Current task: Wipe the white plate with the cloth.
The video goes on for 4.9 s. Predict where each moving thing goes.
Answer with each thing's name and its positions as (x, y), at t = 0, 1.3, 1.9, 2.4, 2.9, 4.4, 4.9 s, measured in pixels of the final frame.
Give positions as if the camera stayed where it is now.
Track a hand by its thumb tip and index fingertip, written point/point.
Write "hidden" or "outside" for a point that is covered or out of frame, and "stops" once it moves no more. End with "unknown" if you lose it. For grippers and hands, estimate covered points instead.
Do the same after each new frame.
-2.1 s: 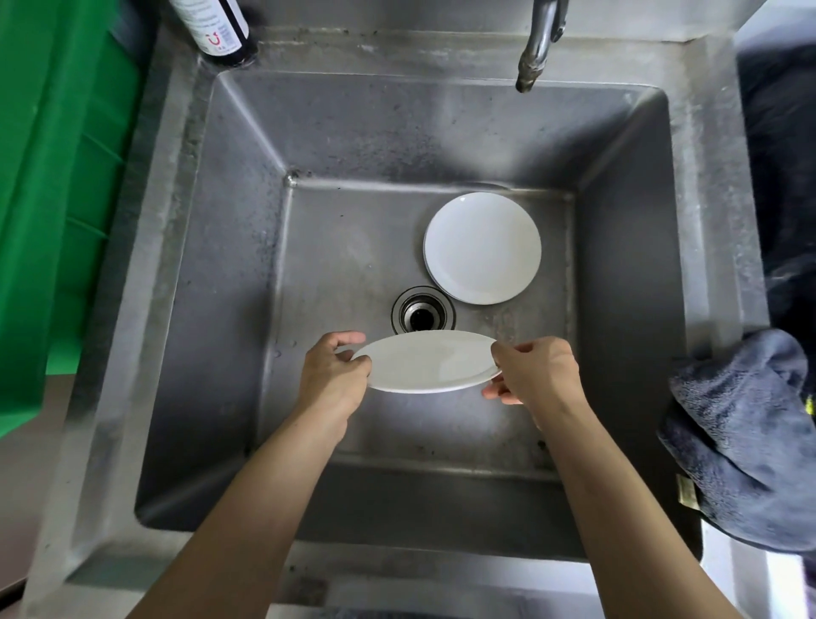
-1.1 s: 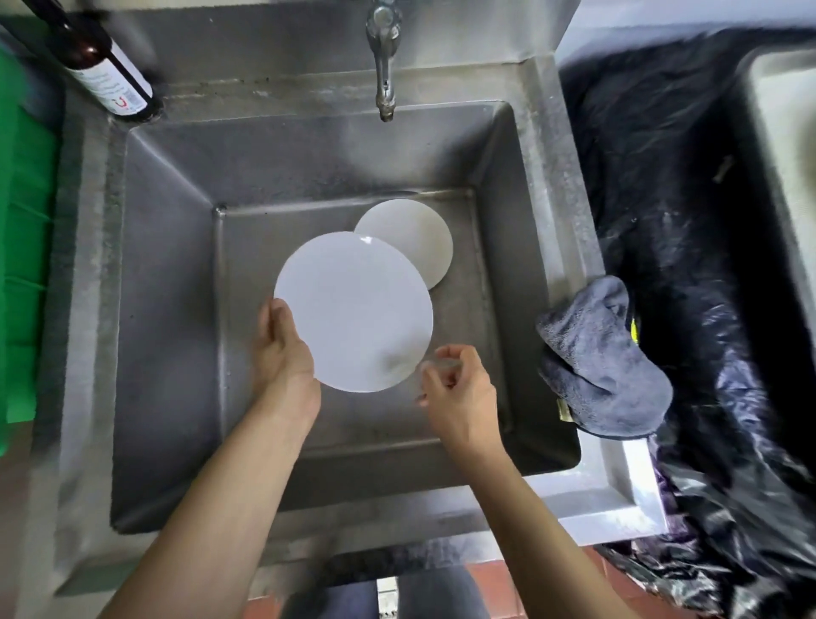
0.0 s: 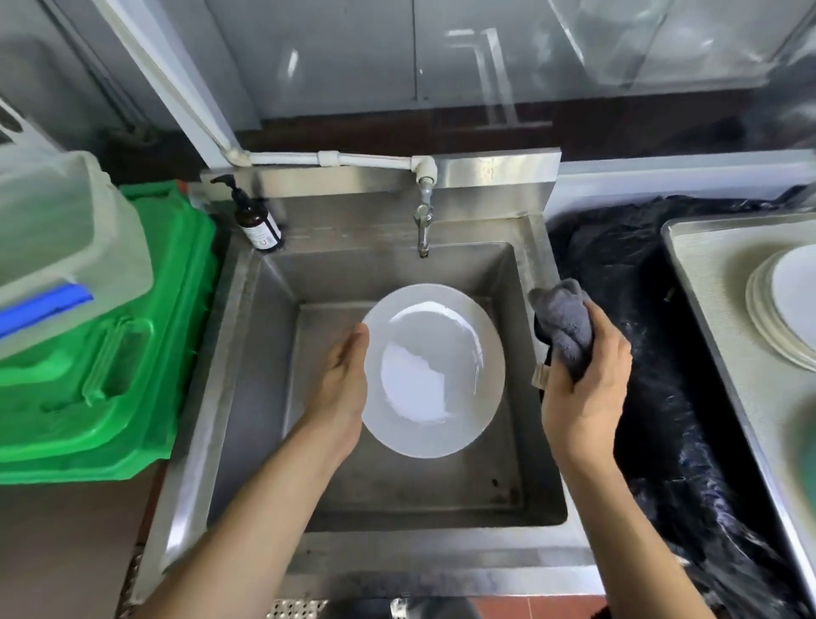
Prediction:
white round plate: (431, 370) (363, 303) (338, 266) (362, 288) (334, 265) (348, 297) (304, 243)
gray and yellow cloth: (564, 328) (342, 278) (328, 318) (422, 227) (319, 320) (351, 226) (350, 313)
left hand: (363, 326)/(366, 321) (278, 248)/(300, 243) (239, 216)/(256, 218) (273, 218)/(297, 223) (236, 201)/(256, 207) (239, 220)/(258, 228) (181, 164)/(214, 177)
right hand: (561, 354)/(592, 307) (323, 302)/(335, 255) (305, 366)/(312, 321) (374, 226)/(401, 180) (293, 362)/(291, 302) (314, 253)/(322, 200) (334, 355)/(345, 302)

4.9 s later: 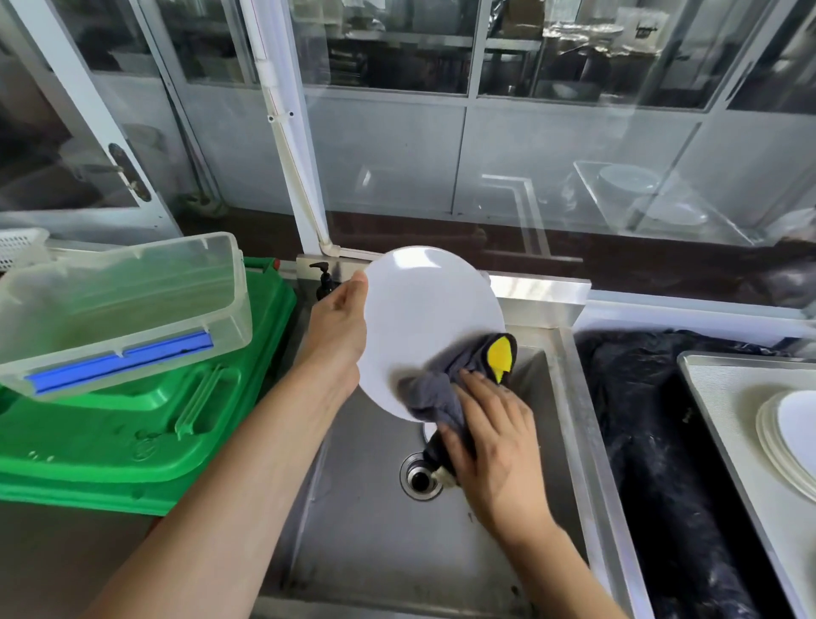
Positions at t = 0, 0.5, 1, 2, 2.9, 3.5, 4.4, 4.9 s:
white round plate: (426, 333) (425, 337) (445, 344) (460, 359) (441, 334) (443, 310) (465, 334) (457, 377)
gray and yellow cloth: (459, 391) (437, 391) (535, 387) (527, 315) (437, 346) (472, 402) (549, 365) (486, 313)
left hand: (359, 269)/(373, 279) (373, 296)/(383, 308) (364, 304)/(378, 312) (416, 302)/(429, 303) (396, 281)/(409, 295) (379, 270)/(394, 272) (395, 293)/(407, 290) (411, 310)/(423, 307)
right hand: (441, 421)/(451, 381) (457, 417)/(446, 367) (510, 363)/(506, 360) (532, 315)/(530, 292) (403, 386)/(405, 352) (504, 385)/(507, 360) (563, 342)/(556, 337) (457, 325)/(460, 283)

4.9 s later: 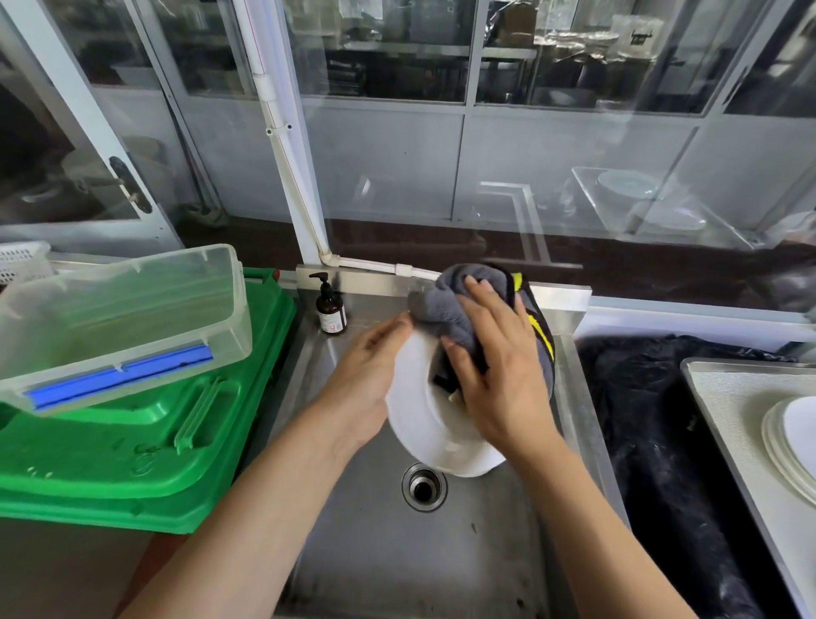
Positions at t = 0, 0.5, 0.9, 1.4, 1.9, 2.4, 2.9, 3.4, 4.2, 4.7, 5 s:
white round plate: (456, 389) (446, 380) (444, 378) (449, 395) (428, 350) (442, 338) (444, 351) (441, 393) (466, 448) (507, 471) (526, 459)
gray and yellow cloth: (485, 325) (451, 360) (452, 374) (462, 340) (496, 374) (448, 409) (515, 413) (528, 355) (587, 463) (599, 518) (593, 551)
left hand: (409, 322)/(421, 319) (400, 326)/(410, 326) (395, 328)/(403, 327) (405, 333)/(414, 322) (362, 305)/(376, 304) (367, 301)/(381, 303) (376, 305)/(392, 306) (387, 326)/(398, 325) (441, 384)/(452, 386) (481, 409)/(493, 412) (507, 415)/(511, 435)
right hand: (455, 338)/(458, 295) (428, 387)/(426, 342) (435, 403)/(433, 358) (433, 348)/(436, 306) (489, 397)/(502, 351) (429, 460)/(414, 421) (534, 390)/(527, 375) (532, 341)/(524, 334) (588, 454)/(597, 438) (590, 564)/(594, 515) (593, 500)/(591, 491)

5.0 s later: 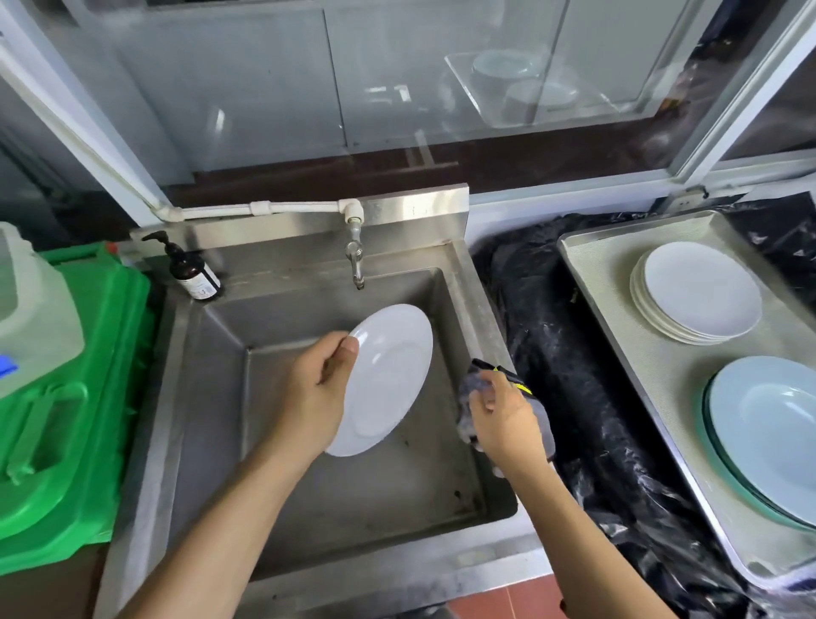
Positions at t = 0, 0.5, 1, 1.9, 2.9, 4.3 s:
white round plate: (379, 379) (374, 400) (397, 393) (588, 354) (698, 295) (695, 286)
left hand: (348, 340)/(361, 359) (397, 452)/(408, 430) (315, 390)/(317, 359) (542, 329)/(547, 310) (687, 269)/(671, 265) (643, 300)/(655, 286)
right hand: (479, 393)/(480, 385) (451, 398)/(437, 408) (477, 400)/(459, 396) (698, 361)/(682, 349) (783, 293)/(767, 298) (710, 290)/(697, 277)

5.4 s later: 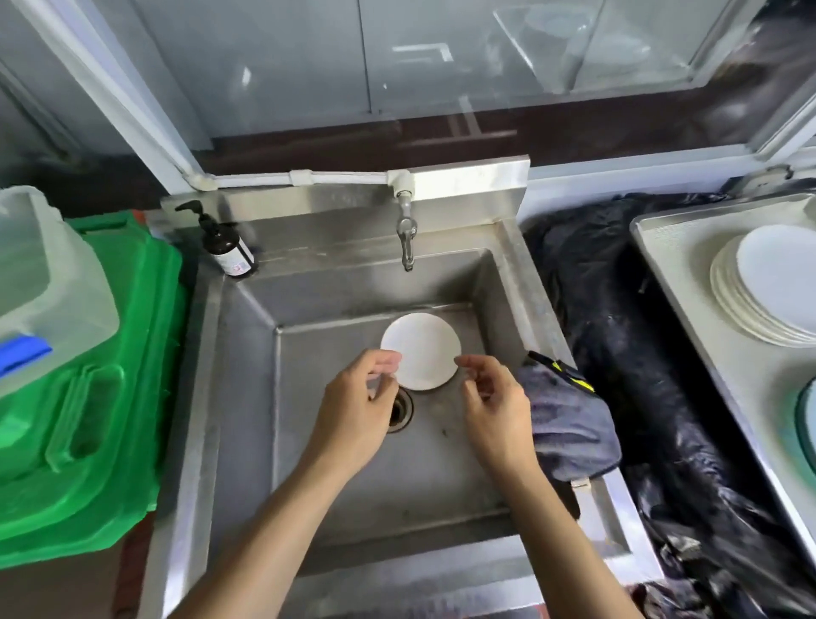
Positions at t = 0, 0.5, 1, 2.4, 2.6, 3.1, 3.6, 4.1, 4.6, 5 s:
white round plate: (421, 350) (421, 350) (421, 350) (387, 421) (387, 429) (388, 425) (382, 414) (408, 416) (423, 401) (462, 384)
gray and yellow cloth: (567, 421) (567, 421) (567, 421) (567, 421) (567, 421) (567, 421) (567, 421) (567, 421) (571, 371) (475, 317)
left hand: (387, 376)/(401, 360) (374, 392)/(383, 377) (381, 373)/(383, 358) (339, 443)/(337, 416) (337, 446)/(334, 425) (333, 432)/(339, 425) (322, 413)/(338, 410) (343, 387)/(347, 391) (347, 367)/(350, 368) (380, 329)/(380, 328)
right hand: (469, 381)/(458, 362) (451, 384)/(441, 373) (459, 357)/(460, 345) (432, 404)/(429, 400) (433, 411)/(428, 413) (435, 438)/(442, 428) (436, 454)/(448, 438) (529, 440)/(568, 387) (579, 389)/(585, 355) (482, 328)/(493, 283)

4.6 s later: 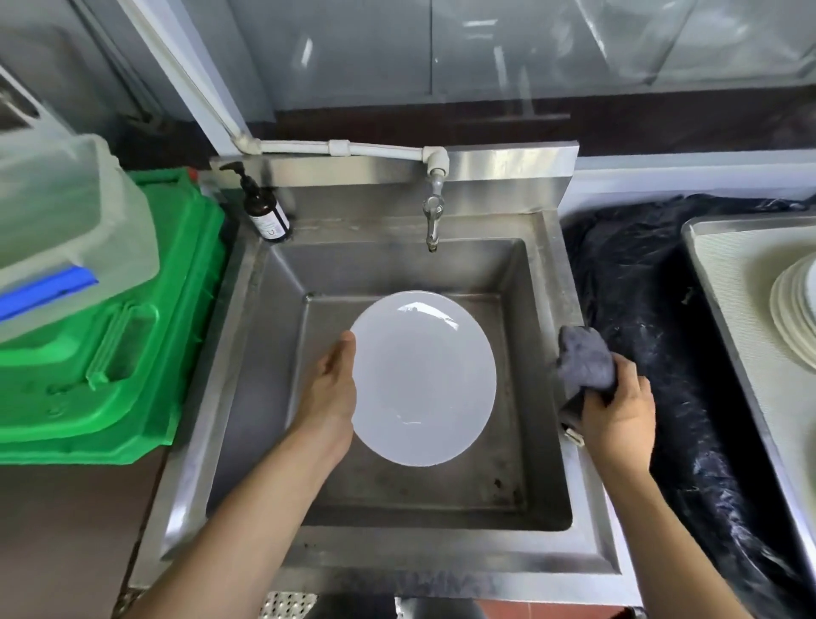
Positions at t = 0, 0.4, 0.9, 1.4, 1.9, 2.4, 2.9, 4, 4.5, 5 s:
white round plate: (420, 378) (456, 364) (452, 333) (443, 314) (448, 313) (457, 325) (448, 336) (444, 309) (423, 305) (423, 274)
gray and yellow cloth: (585, 373) (477, 297) (449, 316) (444, 305) (451, 371) (506, 264) (447, 307) (430, 333) (495, 258) (418, 368)
left hand: (347, 332)/(354, 335) (377, 296)/(382, 298) (367, 268)/(384, 277) (360, 255)/(374, 266) (352, 244)/(367, 268) (379, 241)/(404, 258) (368, 261)/(397, 264) (333, 250)/(363, 253) (303, 210)/(331, 240) (307, 201)/(330, 223)
right hand: (591, 393)/(603, 358) (483, 309)/(501, 264) (423, 335)/(420, 276) (417, 329)/(410, 267) (435, 404)/(423, 357) (478, 302)/(500, 229) (420, 332)/(411, 265) (378, 365)/(361, 300) (480, 297)/(473, 238) (388, 424)/(386, 359)

